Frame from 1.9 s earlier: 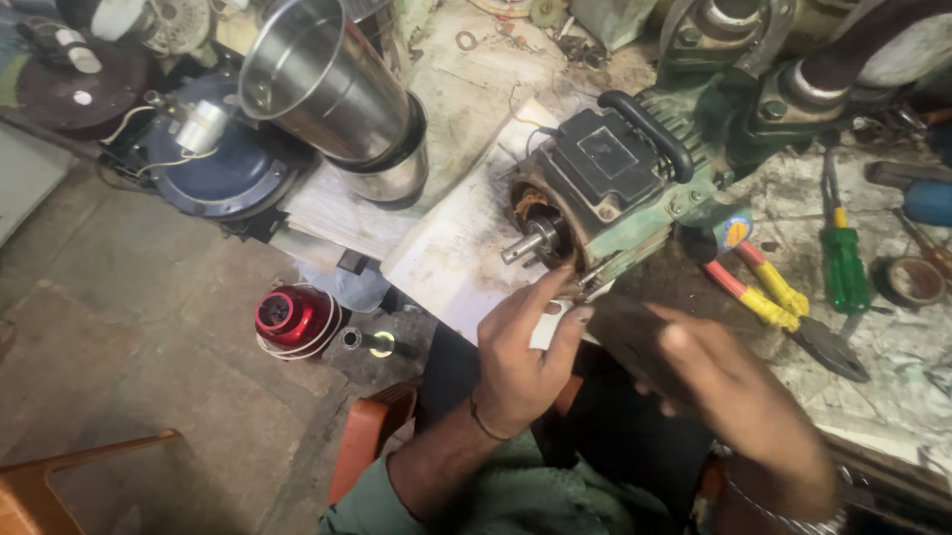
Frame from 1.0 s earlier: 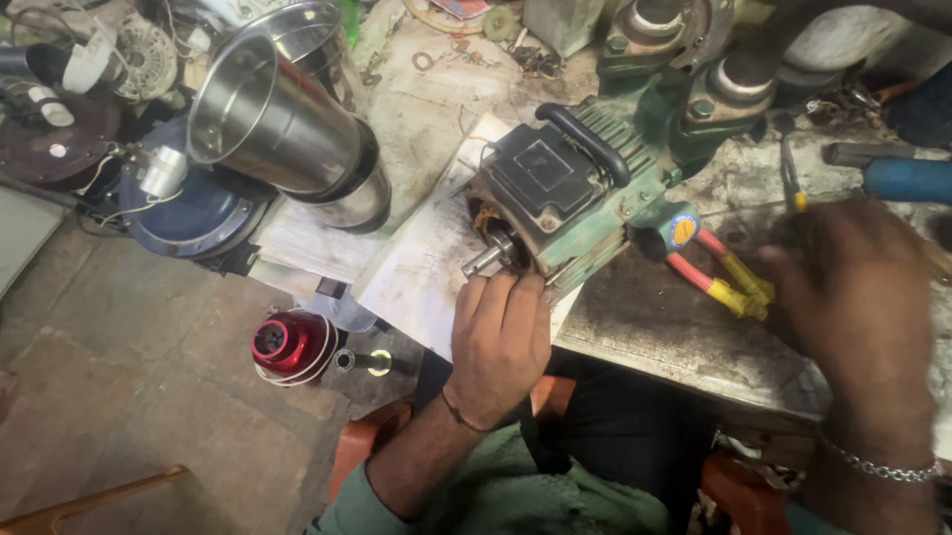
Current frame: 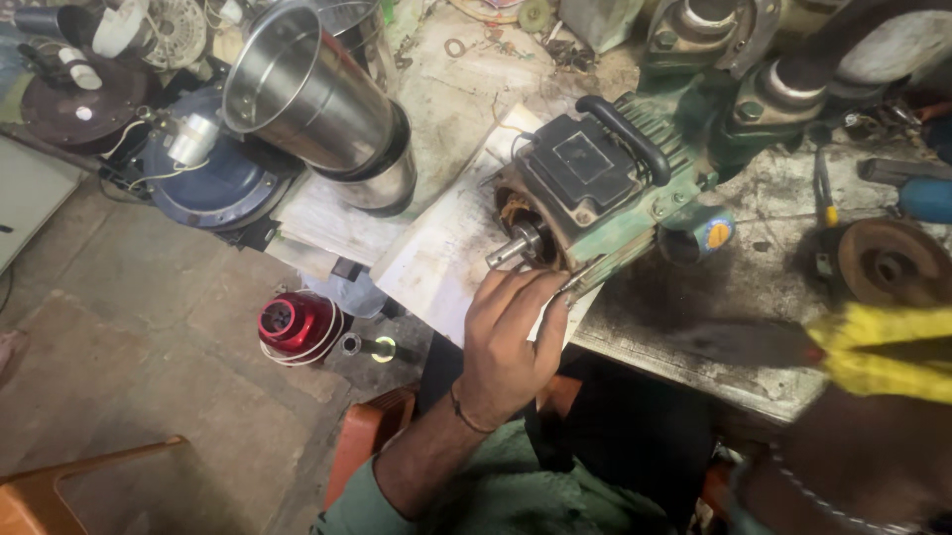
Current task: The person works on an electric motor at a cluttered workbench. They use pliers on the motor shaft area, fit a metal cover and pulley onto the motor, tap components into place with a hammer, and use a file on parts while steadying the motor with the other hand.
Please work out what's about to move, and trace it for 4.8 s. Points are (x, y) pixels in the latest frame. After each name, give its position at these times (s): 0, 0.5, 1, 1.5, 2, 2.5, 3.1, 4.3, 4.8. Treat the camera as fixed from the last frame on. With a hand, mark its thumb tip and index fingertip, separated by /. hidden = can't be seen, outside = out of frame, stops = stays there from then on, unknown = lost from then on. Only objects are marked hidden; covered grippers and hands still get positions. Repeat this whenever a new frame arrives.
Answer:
red and yellow pliers: (848, 348) (707, 292) (669, 299) (644, 301) (612, 261) (640, 327) (671, 339) (579, 150) (688, 325)
left hand: (564, 299)/(563, 273) (581, 310)/(563, 280) (575, 304)/(557, 262) (578, 299)/(561, 264) (572, 298)/(554, 262) (560, 300)/(548, 262) (539, 286)/(544, 264) (533, 302)/(517, 283) (537, 300)/(534, 272)
right hand: (946, 365)/(933, 321) (834, 324)/(832, 285) (746, 316)/(798, 281) (715, 337)/(742, 250) (662, 269)/(654, 153) (706, 416)/(747, 370) (711, 460)/(731, 428) (507, 225)/(472, 140) (736, 462)/(737, 396)

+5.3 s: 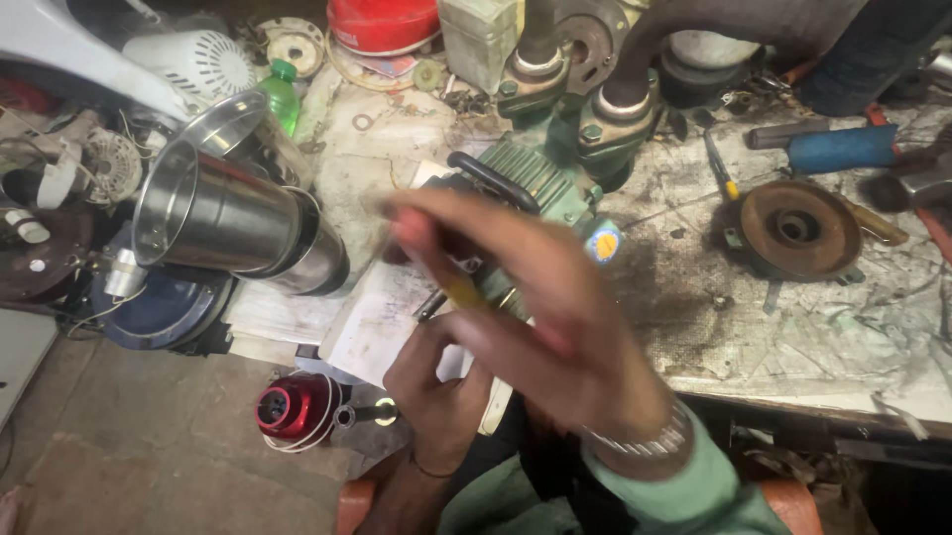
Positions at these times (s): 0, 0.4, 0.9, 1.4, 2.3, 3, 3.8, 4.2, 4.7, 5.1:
red and yellow pliers: (461, 290) (490, 314) (530, 362) (551, 322) (501, 314) (449, 262) (467, 283) (550, 346) (499, 296) (589, 302)
left hand: (492, 339)/(467, 320) (487, 342)/(464, 318) (506, 348)/(475, 319) (511, 341)/(476, 309) (502, 344)/(469, 311) (498, 342)/(472, 323) (505, 340)/(471, 309) (504, 343)/(475, 313) (501, 348)/(464, 324) (497, 335)/(479, 324)
right hand: (446, 329)/(412, 202) (480, 329)/(447, 265) (584, 483)/(547, 325) (667, 375)/(660, 292) (533, 346)/(496, 243) (476, 302)/(439, 243) (489, 300)/(438, 206) (610, 400)/(564, 328) (556, 272)/(492, 223) (739, 323)/(715, 212)

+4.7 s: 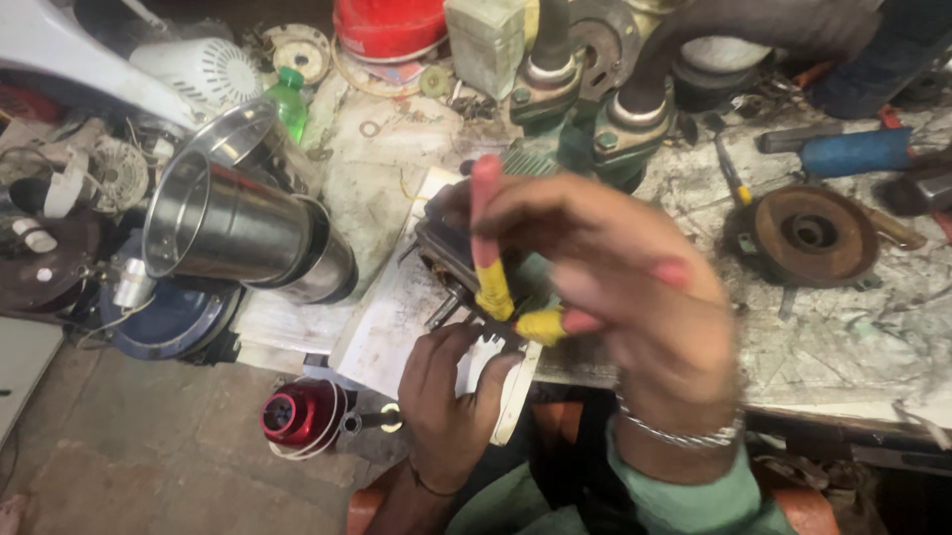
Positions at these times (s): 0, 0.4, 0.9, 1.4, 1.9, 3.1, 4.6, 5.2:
red and yellow pliers: (515, 306) (604, 311) hidden hidden hidden hidden hidden hidden
left hand: (512, 356)/(474, 332) (507, 342)/(489, 331) (512, 339)/(504, 328) (509, 333)/(504, 328) (507, 329)/(504, 332) (492, 353)/(497, 334) (505, 341)/(498, 321) (511, 338)/(502, 329)
right hand: (573, 282)/(506, 231) (759, 332)/(733, 219) unknown

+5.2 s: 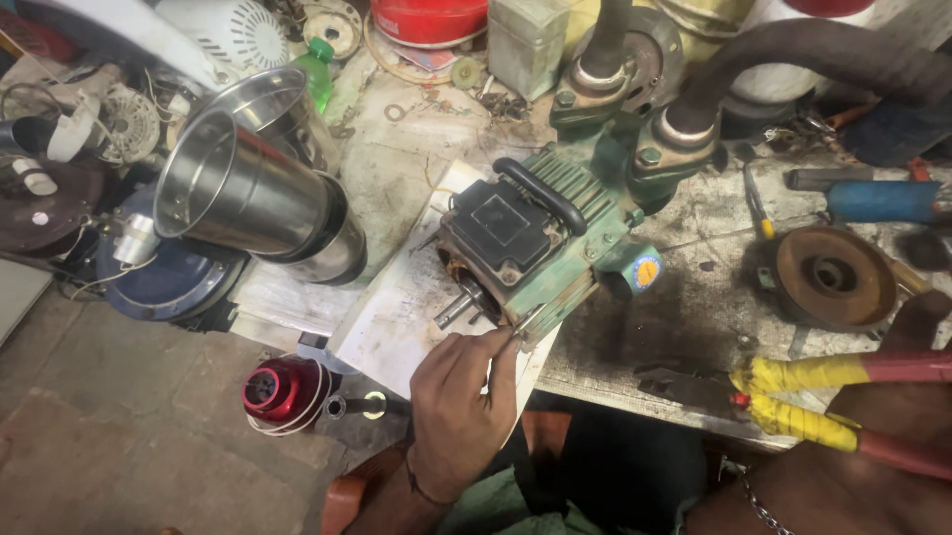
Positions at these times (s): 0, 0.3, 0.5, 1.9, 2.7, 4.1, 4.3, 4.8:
left hand: (515, 343)/(507, 334) (520, 342)/(511, 328) (521, 341)/(513, 327) (459, 327)/(465, 303) (425, 236)/(428, 258) (418, 240)/(428, 251) (416, 230)/(428, 257) (424, 242)/(429, 253)

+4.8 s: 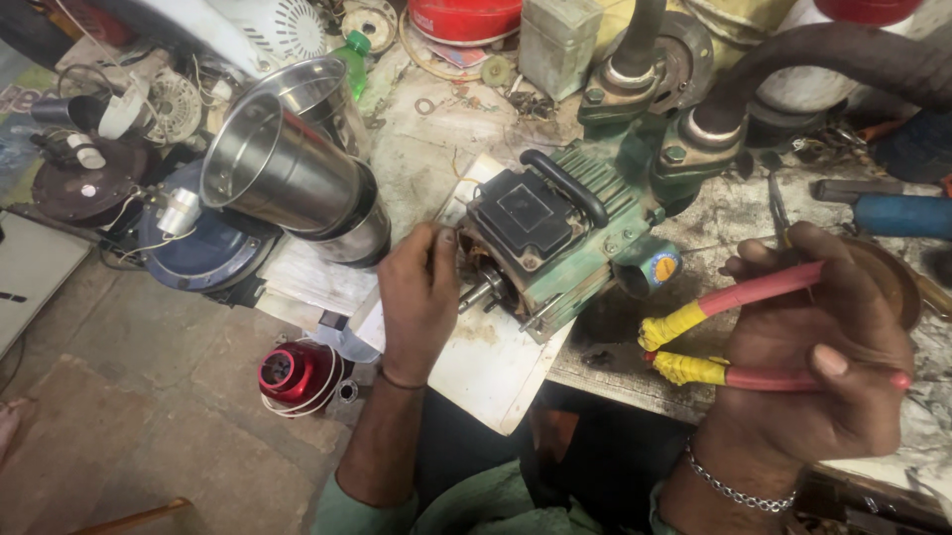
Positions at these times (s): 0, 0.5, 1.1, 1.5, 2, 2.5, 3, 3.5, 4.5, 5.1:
red and yellow pliers: (681, 348) (689, 347) (684, 350) (672, 353) (674, 363) (680, 370) (687, 363) (726, 328) (677, 292) (646, 320)
left hand: (446, 232)/(450, 243) (430, 229)/(446, 247) (420, 278)/(427, 266) (493, 320)/(484, 308) (494, 312)/(493, 300) (484, 317)/(484, 302) (486, 317)/(487, 305) (481, 318)/(485, 304) (479, 331)/(465, 325) (496, 300)/(489, 331)
right hand: (829, 370)/(818, 265) (837, 370)/(829, 274) (849, 373)/(842, 273) (838, 368)/(825, 268) (852, 383)/(826, 278) (841, 378)/(833, 283) (831, 363)/(832, 282) (800, 313)/(799, 282) (617, 365)/(654, 305) (674, 274)/(707, 231)

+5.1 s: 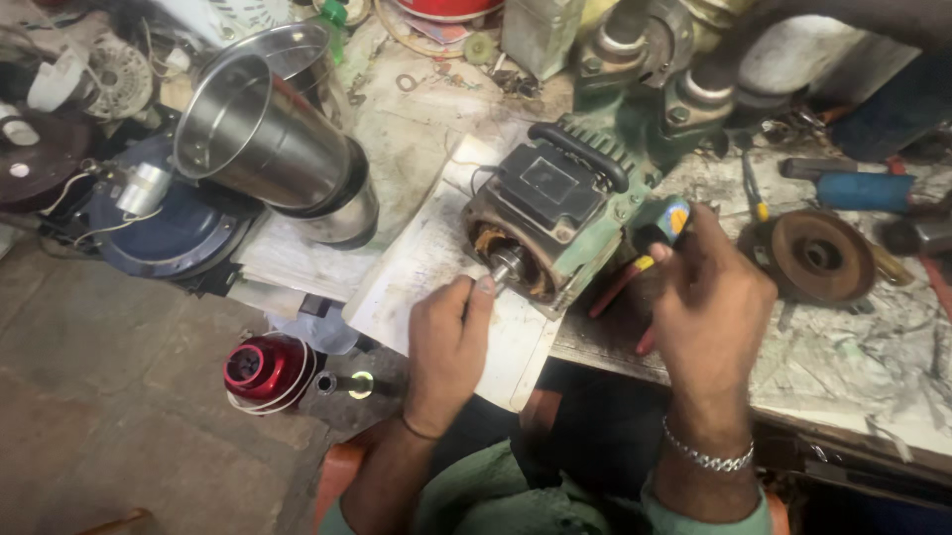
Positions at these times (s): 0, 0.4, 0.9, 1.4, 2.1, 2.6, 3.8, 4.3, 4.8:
green electric pump motor: (559, 190) (587, 191) (610, 169) (614, 180) (580, 176) (557, 191) (593, 187) stops
round rusty metal motor cover: (818, 257) (818, 257) (818, 257) (824, 256) (833, 254) (926, 235) (703, 302) (740, 304) (736, 290)
left hand: (486, 280)/(478, 311) (529, 297)/(518, 335) (622, 342)/(594, 322) (544, 322)/(517, 313) outside (493, 39)/(474, 34) (618, 360)/(598, 328) (653, 356)/(666, 319) (687, 359)/(701, 314)
right hand: (657, 249)/(688, 207) (702, 212)/(710, 155) (721, 145)/(706, 101) (711, 208)/(710, 204) (743, 295)/(777, 268) (930, 263)/outside (728, 319)/(710, 290) (648, 359)/(777, 295) (633, 342)/(721, 306)

